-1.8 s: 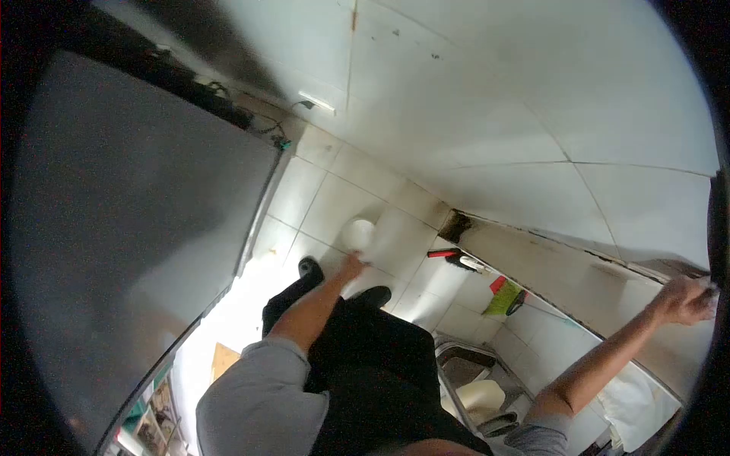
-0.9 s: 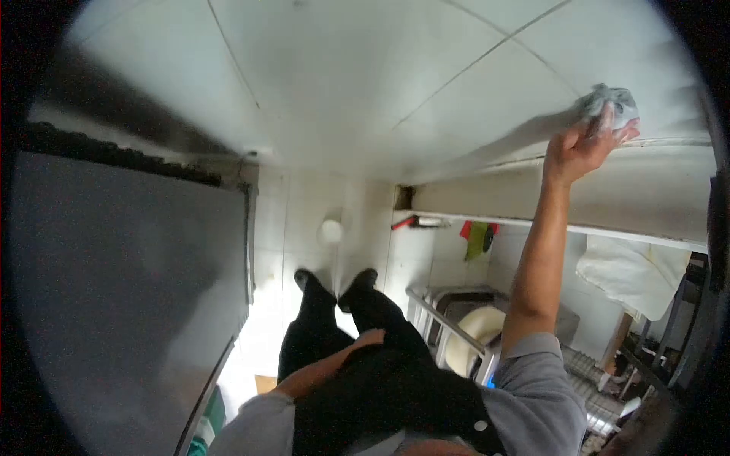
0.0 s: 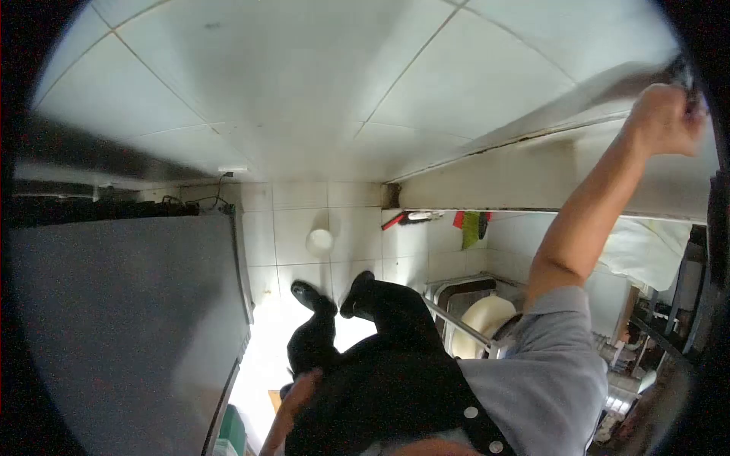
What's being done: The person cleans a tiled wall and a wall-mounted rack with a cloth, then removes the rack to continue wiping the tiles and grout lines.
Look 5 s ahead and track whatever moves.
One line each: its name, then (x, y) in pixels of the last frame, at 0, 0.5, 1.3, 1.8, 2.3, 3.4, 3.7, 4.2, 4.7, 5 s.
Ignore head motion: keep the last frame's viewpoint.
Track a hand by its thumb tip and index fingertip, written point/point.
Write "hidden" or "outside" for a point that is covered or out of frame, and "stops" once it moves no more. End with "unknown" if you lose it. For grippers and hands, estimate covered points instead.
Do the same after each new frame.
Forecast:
grey cleaning cloth: hidden (492, 125) (443, 158) (336, 225) (342, 215) (411, 168) (492, 144) (487, 144) (479, 150) (538, 124)
small white plastic tub: (319, 241) (319, 241) (319, 241) (333, 226) stops
left hand: (319, 386)/(320, 377) (264, 296)/(259, 278) (315, 236)/(312, 231) (331, 229)/(330, 222) (322, 220)/(326, 213) (307, 146)/(303, 138) (309, 132)/(299, 123) stops

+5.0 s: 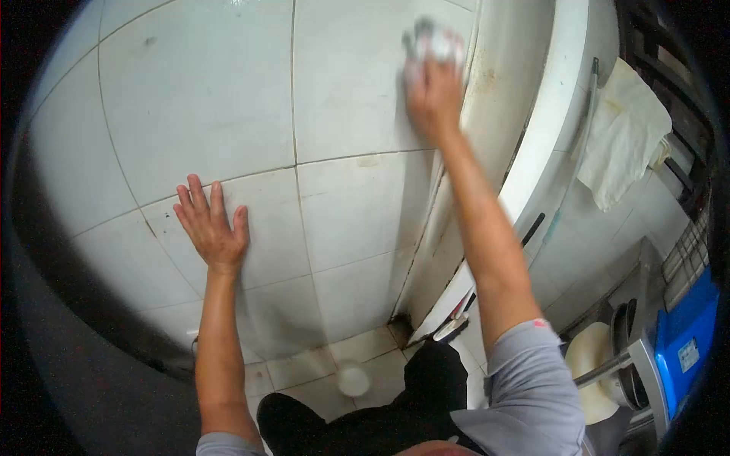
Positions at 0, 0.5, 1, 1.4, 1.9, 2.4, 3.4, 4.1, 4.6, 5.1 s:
grey cleaning cloth: (433, 47) (382, 185) (359, 131) outside outside (332, 108) (361, 29) (318, 169) (299, 185) (369, 163)
left hand: (240, 205)/(217, 180) (242, 203)/(219, 179) (241, 203)/(218, 178) (241, 203)/(217, 179) (240, 202)/(217, 179) (240, 203)/(217, 179) (360, 102)/(341, 57) (238, 187)/(224, 166) stops
right hand: (411, 68)/(421, 40) (371, 200)/(367, 175) (340, 163)/(336, 128) outside (332, 33)/(336, 23) (334, 135)/(307, 114) (357, 53)/(341, 24) (326, 186)/(301, 183) (306, 208)/(279, 200) (369, 183)/(347, 157)

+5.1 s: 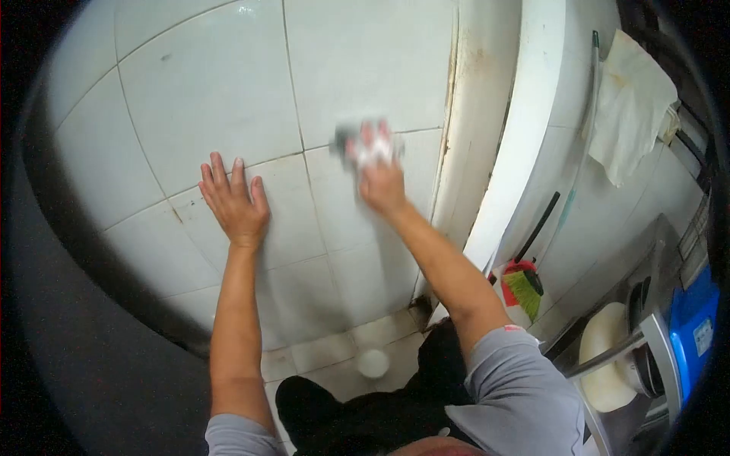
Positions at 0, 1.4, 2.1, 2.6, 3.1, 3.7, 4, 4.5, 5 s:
grey cleaning cloth: (367, 146) (424, 185) (368, 210) (346, 218) (301, 115) (299, 84) (291, 176) (296, 173) hidden
left hand: (255, 178)/(241, 158) (425, 199)/(442, 186) (369, 224)/(381, 210) (344, 233)/(356, 207) (300, 137)/(309, 103) (290, 105)/(299, 68) (289, 196)/(292, 159) (294, 189)/(302, 154) (215, 75)/(206, 34)
right hand: (370, 165)/(346, 142) (407, 325)/(403, 320) (400, 326)/(404, 326) (403, 321)/(401, 318) (399, 324)/(398, 323) (395, 324)/(396, 321) (398, 325)/(399, 323) stops

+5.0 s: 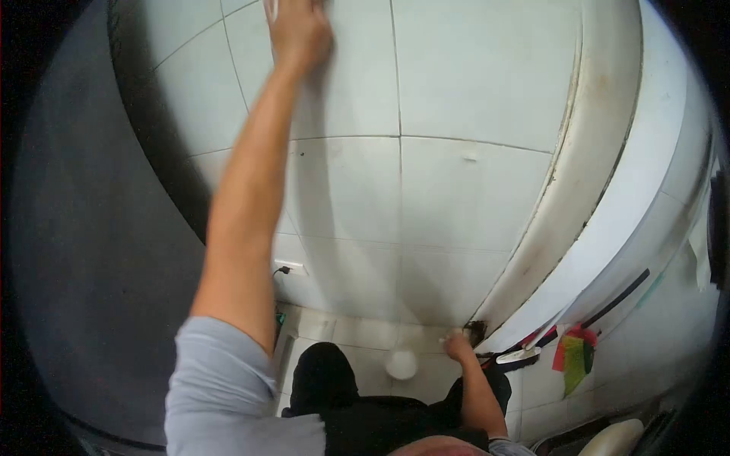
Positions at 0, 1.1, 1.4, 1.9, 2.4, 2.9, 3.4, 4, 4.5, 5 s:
grey cleaning cloth: hidden (253, 102) (349, 189) (266, 155) (281, 155) (365, 168) (330, 88) (233, 46) (199, 42) (226, 32)
left hand: (319, 41)/(310, 2) (261, 126)/(244, 100) (342, 203)/(334, 175) (273, 168)/(251, 153) (287, 171)/(266, 154) (352, 175)/(343, 145) (328, 107)/(319, 75) (217, 69)/(208, 55) (207, 58)/(196, 50) (232, 50)/(217, 39)
right hand: (440, 343)/(446, 342) (586, 192)/(626, 169) (586, 194)/(626, 169) (585, 193)/(625, 170) (586, 194)/(625, 170) stops

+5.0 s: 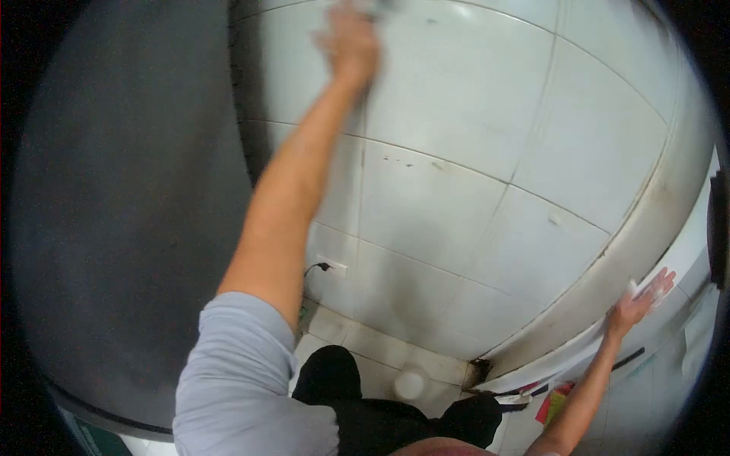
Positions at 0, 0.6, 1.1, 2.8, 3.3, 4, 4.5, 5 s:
grey cleaning cloth: (370, 8) (361, 2) hidden hidden (377, 26) (466, 13) (378, 5) (350, 108)
left hand: (370, 30)/(356, 10) (369, 10)/outside (388, 5)/outside unknown

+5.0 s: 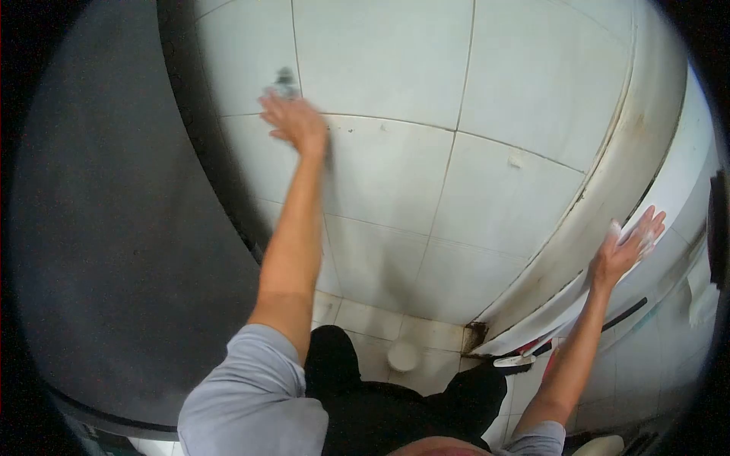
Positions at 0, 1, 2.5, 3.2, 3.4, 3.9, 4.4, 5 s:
grey cleaning cloth: (283, 89) (341, 115) (403, 138) (399, 121) (524, 169) (567, 192) (541, 157) (516, 255)
left hand: (309, 101)/(281, 91) (372, 136)/(345, 114) (401, 154)/(391, 126) (416, 145)/(395, 120) (517, 183)/(532, 161) (451, 173)/(458, 136) (431, 140)/(424, 103) (430, 141)/(426, 105)

